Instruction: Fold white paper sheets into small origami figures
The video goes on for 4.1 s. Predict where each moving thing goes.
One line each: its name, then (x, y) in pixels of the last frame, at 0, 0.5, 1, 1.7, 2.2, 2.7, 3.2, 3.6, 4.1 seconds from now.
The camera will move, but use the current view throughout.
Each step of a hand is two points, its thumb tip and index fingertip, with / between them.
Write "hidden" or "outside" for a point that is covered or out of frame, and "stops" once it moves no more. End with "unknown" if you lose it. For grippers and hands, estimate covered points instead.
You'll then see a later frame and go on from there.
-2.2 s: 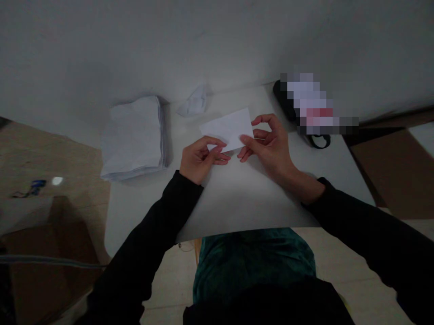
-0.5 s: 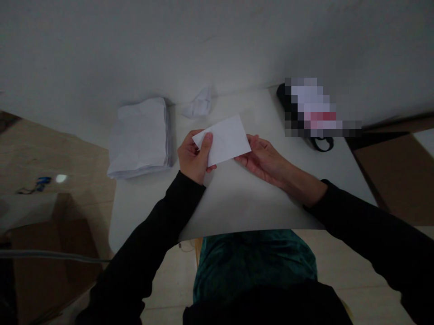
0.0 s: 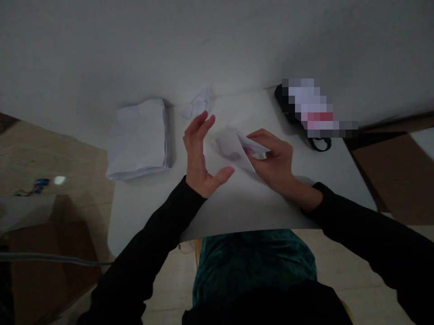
folded white paper sheet: (241, 152) (232, 154) (238, 169) (235, 161) stops
right hand: (238, 153)/(237, 149) (253, 174)/(241, 177) (259, 189)/(247, 184) (248, 171)/(255, 178) (246, 169)/(256, 178) (244, 167)/(248, 177) (244, 166)/(250, 176) (242, 163)/(251, 172) (243, 164)/(253, 173)

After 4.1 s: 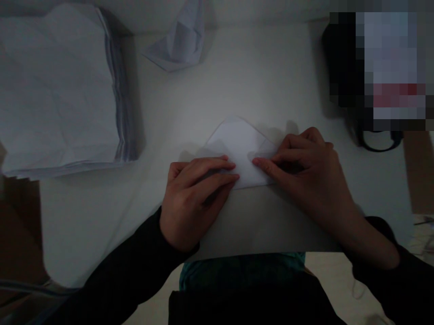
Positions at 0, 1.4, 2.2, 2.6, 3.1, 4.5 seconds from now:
folded white paper sheet: (241, 154) (240, 154) (242, 159) (243, 159) (243, 158) (255, 162)
left hand: (231, 181)/(239, 181) (230, 186)/(241, 180) (240, 189)/(243, 186) (239, 190)/(246, 180) (240, 190)/(248, 177) (248, 196)/(253, 183)
right hand: (254, 162)/(267, 175) (260, 160)/(266, 170) (259, 160)/(266, 169) (259, 160)/(266, 170) (259, 162)/(265, 170) (261, 209)/(252, 198)

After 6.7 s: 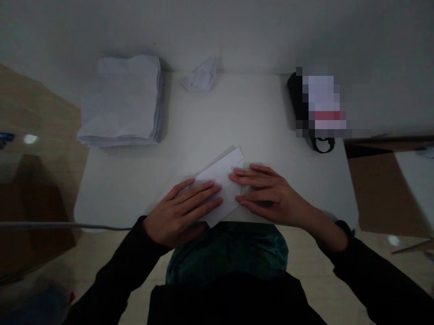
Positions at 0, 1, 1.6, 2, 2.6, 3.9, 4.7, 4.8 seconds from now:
folded white paper sheet: (221, 183) (219, 181) (217, 181) (217, 179) (215, 176) (207, 183) stops
left hand: (205, 218)/(222, 202) (214, 189)/(207, 191) (210, 183)/(202, 187) (209, 179)/(202, 185) (208, 172)/(200, 178) (200, 209)/(205, 195) (201, 202)/(200, 194) (200, 196)/(197, 188)
right hand: (243, 203)/(235, 202) (244, 215)/(227, 208) (243, 218)/(225, 209) (243, 219)/(223, 209) (228, 208)/(212, 198) (232, 195)/(214, 198) (235, 190)/(213, 199) (236, 191)/(213, 198)

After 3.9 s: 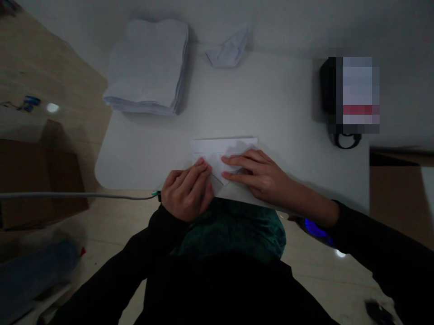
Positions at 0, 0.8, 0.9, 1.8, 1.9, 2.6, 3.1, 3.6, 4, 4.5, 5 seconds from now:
folded white paper sheet: (218, 161) (218, 161) (218, 160) (238, 162) (239, 158) (231, 149) (228, 146) (228, 148) (227, 147) (224, 146) (223, 148)
left hand: (208, 184)/(215, 171) (209, 178)/(210, 171) (210, 172)/(208, 164) (233, 182)/(239, 159) (238, 186)/(238, 160) (223, 164)/(230, 157) (223, 153)/(224, 152) (224, 151)/(222, 151) (226, 149)/(222, 151) (226, 152)/(217, 134) (217, 151)/(214, 143)
right hand: (241, 176)/(223, 176) (244, 172)/(222, 177) (245, 173)/(222, 177) (258, 167)/(247, 160) (255, 168)/(246, 161) (242, 158)/(237, 159) (232, 151)/(234, 154) (231, 151)/(237, 153) (228, 150)/(237, 151) (231, 151)/(234, 141) (234, 149)/(239, 136)

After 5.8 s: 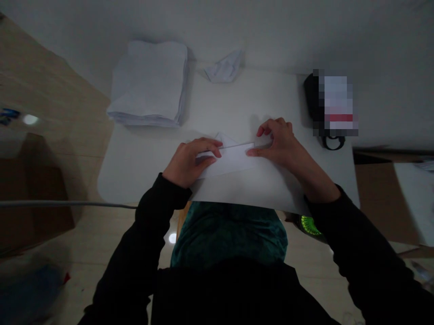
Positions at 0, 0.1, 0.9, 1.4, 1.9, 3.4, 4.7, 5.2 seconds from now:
folded white paper sheet: (228, 155) (229, 155) (227, 151) (216, 160) (214, 168) (235, 166) (236, 177) (237, 175)
left hand: (215, 158)/(221, 157) (215, 158)/(223, 162) (208, 169)/(227, 162) (185, 192)/(194, 174) (202, 208)/(205, 192) (229, 188)/(238, 174) (235, 180)/(225, 179) (239, 182)/(231, 167)
right hand: (246, 151)/(257, 137) (248, 151)/(255, 137) (236, 163)/(226, 161) (236, 166)/(225, 158) (203, 200)/(207, 173) (242, 179)/(240, 166) (243, 175)/(248, 176) (243, 173)/(251, 169)

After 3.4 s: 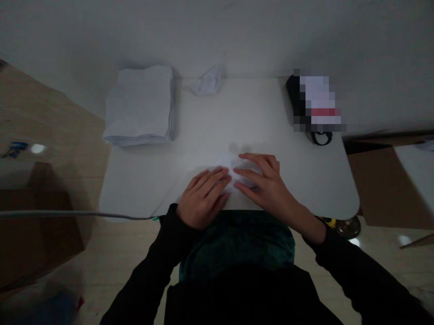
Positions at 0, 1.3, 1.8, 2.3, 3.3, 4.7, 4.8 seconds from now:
folded white paper sheet: (229, 173) (231, 184) (232, 182) (226, 180) (229, 183) (231, 186) (229, 189)
left hand: (225, 196)/(232, 181) (230, 188)/(221, 188) (234, 188)/(224, 175) (229, 186)/(221, 166) (225, 186)/(220, 172) (218, 208)/(216, 198) (223, 210)/(214, 202)
right hand: (238, 185)/(234, 173) (238, 181)/(243, 181) (238, 179)/(245, 174) (241, 192)/(231, 189) (241, 199)/(229, 190) (259, 196)/(252, 186) (254, 203)/(251, 191)

